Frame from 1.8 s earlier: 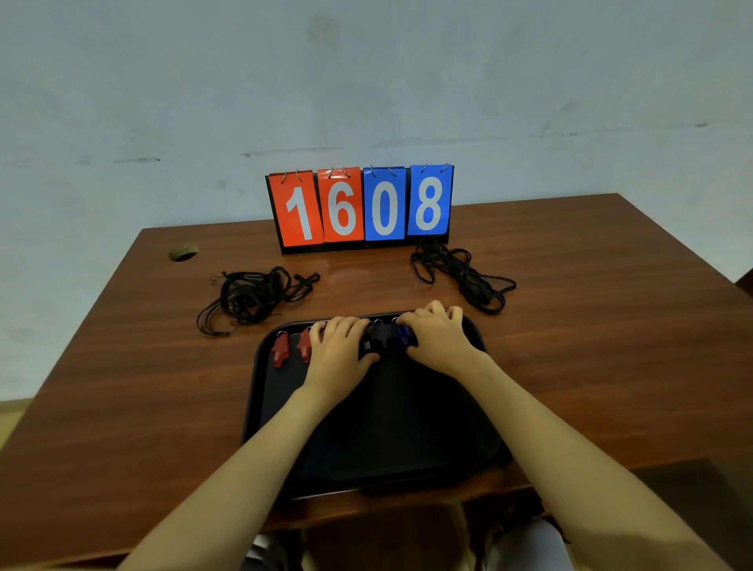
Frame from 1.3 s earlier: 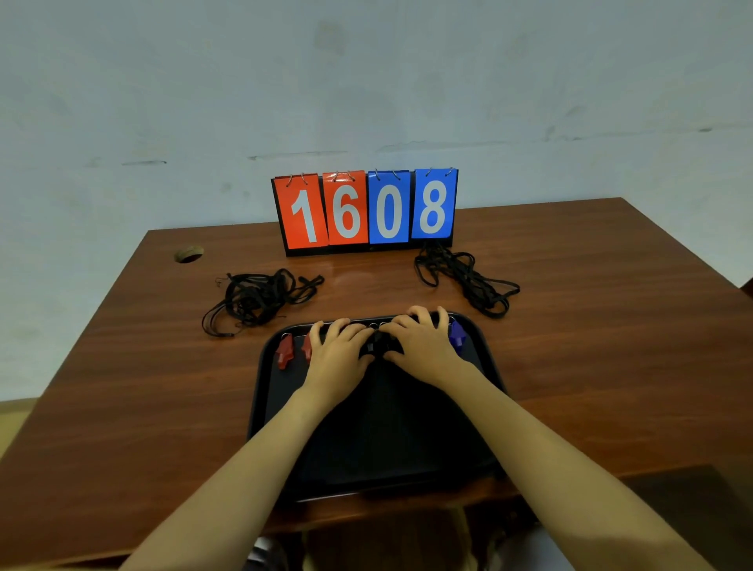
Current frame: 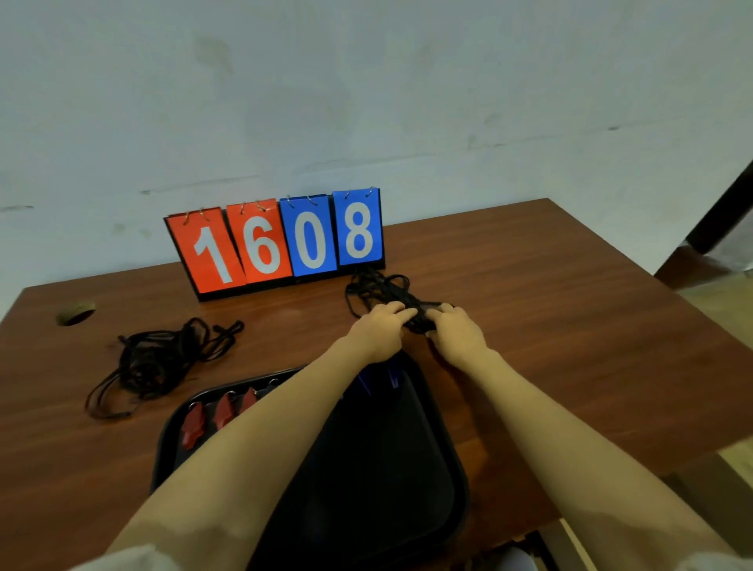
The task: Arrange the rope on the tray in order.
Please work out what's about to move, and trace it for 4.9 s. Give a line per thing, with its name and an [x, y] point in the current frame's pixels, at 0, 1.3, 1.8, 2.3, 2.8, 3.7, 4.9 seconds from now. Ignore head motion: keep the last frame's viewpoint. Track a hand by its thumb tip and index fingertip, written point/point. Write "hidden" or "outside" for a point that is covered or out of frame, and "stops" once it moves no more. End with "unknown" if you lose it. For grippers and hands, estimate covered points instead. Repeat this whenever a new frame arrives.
black lanyard rope: [414, 316] [332, 226] [291, 149] [234, 227] [236, 255] [294, 248] [268, 269]
left hand: [394, 329]/[412, 304] [340, 248]/[343, 248] [257, 182]/[276, 172] [206, 204]/[222, 195] [234, 186]/[248, 176] [274, 229]/[278, 220] [265, 236]/[295, 256]
right hand: [431, 330]/[426, 314] [354, 213]/[353, 210] [373, 81]/[390, 86] [352, 220]/[354, 226] [256, 242]/[264, 257] [301, 224]/[301, 239] [315, 187]/[303, 180]

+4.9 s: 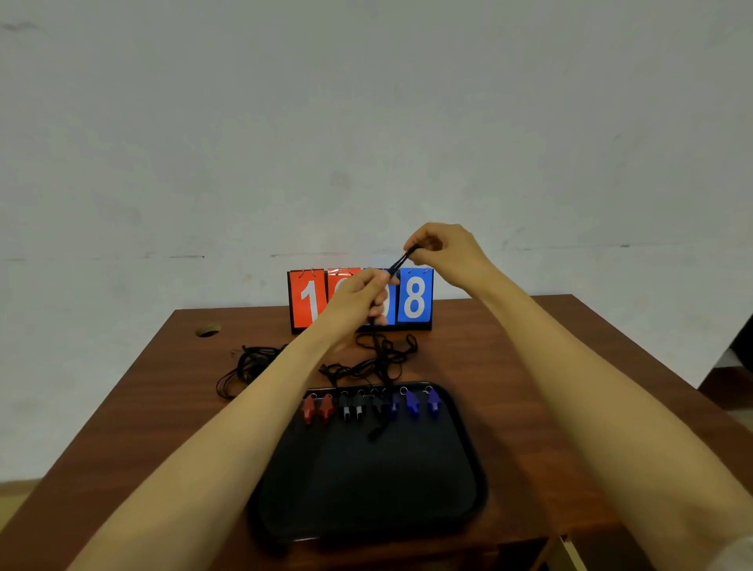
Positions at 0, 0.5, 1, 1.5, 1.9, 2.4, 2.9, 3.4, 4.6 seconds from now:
black lanyard rope: [386, 288] [361, 389] [363, 472] [368, 491] stops
black lanyard rope: hidden hidden hidden hidden hidden hidden hidden [359, 367] [341, 325]
left hand: [386, 274]/[399, 285] [315, 398]/[320, 406] [300, 464]/[285, 471] [310, 483]/[309, 481] [297, 494]/[305, 492] [311, 491]/[312, 487] [346, 473]/[343, 456] [332, 372]/[335, 373] [345, 321]/[347, 320]
right hand: [412, 254]/[407, 250] [433, 379]/[437, 382] [459, 459]/[464, 470] [466, 469]/[464, 456] [468, 470]/[456, 466] [455, 471]/[450, 461] [428, 446]/[425, 432] [385, 364]/[382, 360] [348, 314]/[334, 302]

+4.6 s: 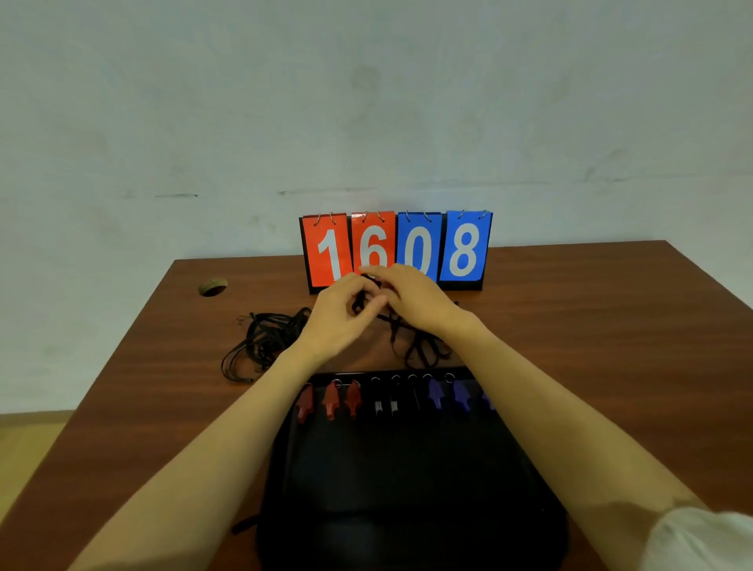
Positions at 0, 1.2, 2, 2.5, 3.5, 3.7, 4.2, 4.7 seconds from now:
black lanyard rope: [372, 299] [401, 214] [401, 421] [408, 493] [408, 497] [401, 498] stops
left hand: [377, 297]/[380, 297] [329, 229]/[334, 227] [310, 439]/[309, 446] [305, 488]/[309, 484] [304, 515]/[307, 506] [328, 531]/[320, 501] [381, 388]/[380, 376] [385, 338]/[372, 337]
right hand: [380, 283]/[362, 265] [548, 187]/[534, 196] [559, 408]/[545, 414] [558, 489]/[566, 501] [539, 502]/[526, 481] [512, 500]/[503, 471] [414, 387]/[409, 374] [388, 324]/[398, 319]

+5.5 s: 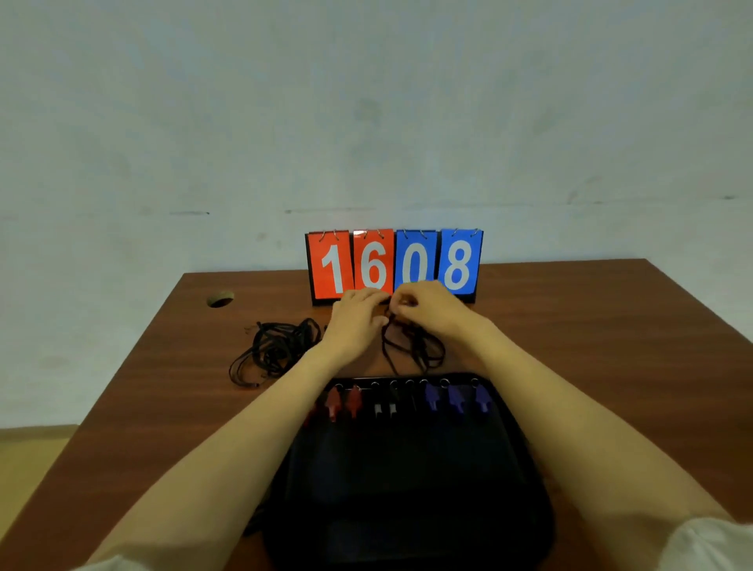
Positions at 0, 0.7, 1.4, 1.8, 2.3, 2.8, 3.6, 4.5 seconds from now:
black lanyard rope: [398, 330] [391, 187] [393, 370] [398, 455] [402, 496] stops
left hand: [386, 315]/[388, 292] [362, 185]/[370, 184] [284, 373]/[291, 372] [282, 448]/[290, 443] [285, 484]/[290, 489] [320, 496]/[315, 472] [388, 396]/[387, 385] [410, 350]/[405, 343]
right hand: [394, 307]/[392, 311] [511, 153]/[497, 151] [546, 357]/[531, 360] [545, 439]/[539, 453] [549, 476]/[543, 484] [526, 485]/[515, 460] [434, 385]/[429, 370] [437, 341]/[439, 338]

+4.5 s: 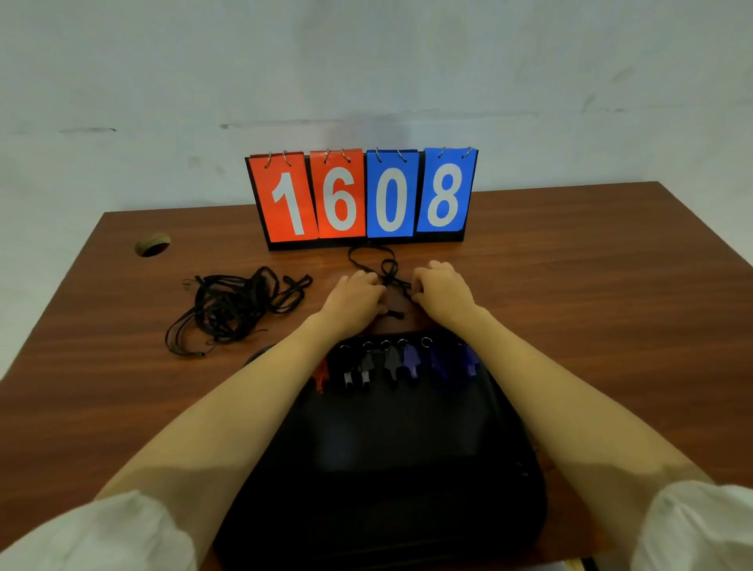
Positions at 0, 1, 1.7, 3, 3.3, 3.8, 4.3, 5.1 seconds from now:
black lanyard rope: [389, 277] [348, 169] [366, 363] [375, 447] [367, 452] stops
black lanyard rope: hidden hidden hidden hidden hidden hidden [194, 348] [225, 208]
tangled bundle of black ropes: [232, 306] [232, 306] [232, 306] [232, 306] [232, 306] [232, 306] [232, 306] [191, 363]
left hand: [386, 304]/[381, 295] [279, 181]/[286, 178] [221, 392]/[232, 384] [294, 492]/[287, 459] [306, 479]/[296, 447] [184, 376]/[202, 360] [179, 350]/[183, 354] [127, 266]/[150, 277]
right hand: [418, 292]/[420, 288] [509, 135]/[502, 153] [554, 340]/[549, 348] [501, 465]/[489, 442] [422, 457]/[411, 426] [252, 375]/[245, 365] [201, 349]/[204, 344] [295, 144]/[306, 162]

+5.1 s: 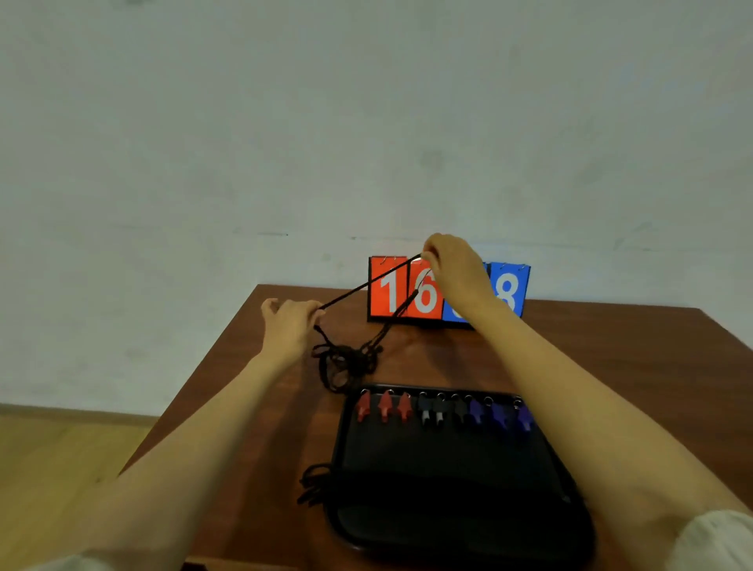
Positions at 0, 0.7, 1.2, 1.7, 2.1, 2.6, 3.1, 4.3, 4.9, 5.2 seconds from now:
black lanyard rope: [379, 278] [442, 258] [441, 300] [413, 246] [415, 297] [426, 265] [447, 384] [449, 479] stops
tangled bundle of black ropes: [347, 361] [376, 382] stops
left hand: [315, 304]/[322, 314] [325, 291]/[330, 300] [464, 300]/[450, 272] [403, 275]/[401, 274] [442, 262]/[435, 252] [399, 274]/[401, 272] [384, 383]/[384, 392] [380, 477]/[385, 466] [409, 489]/[403, 466] [419, 414]/[418, 401]
right hand: [428, 248]/[430, 258] [517, 240]/[510, 248] [446, 266]/[443, 270] [471, 219]/[465, 221] [448, 241]/[446, 245] [529, 237]/[527, 242] [558, 373]/[549, 376] [590, 498]/[588, 506] [528, 496]/[524, 465] [460, 421]/[459, 407]

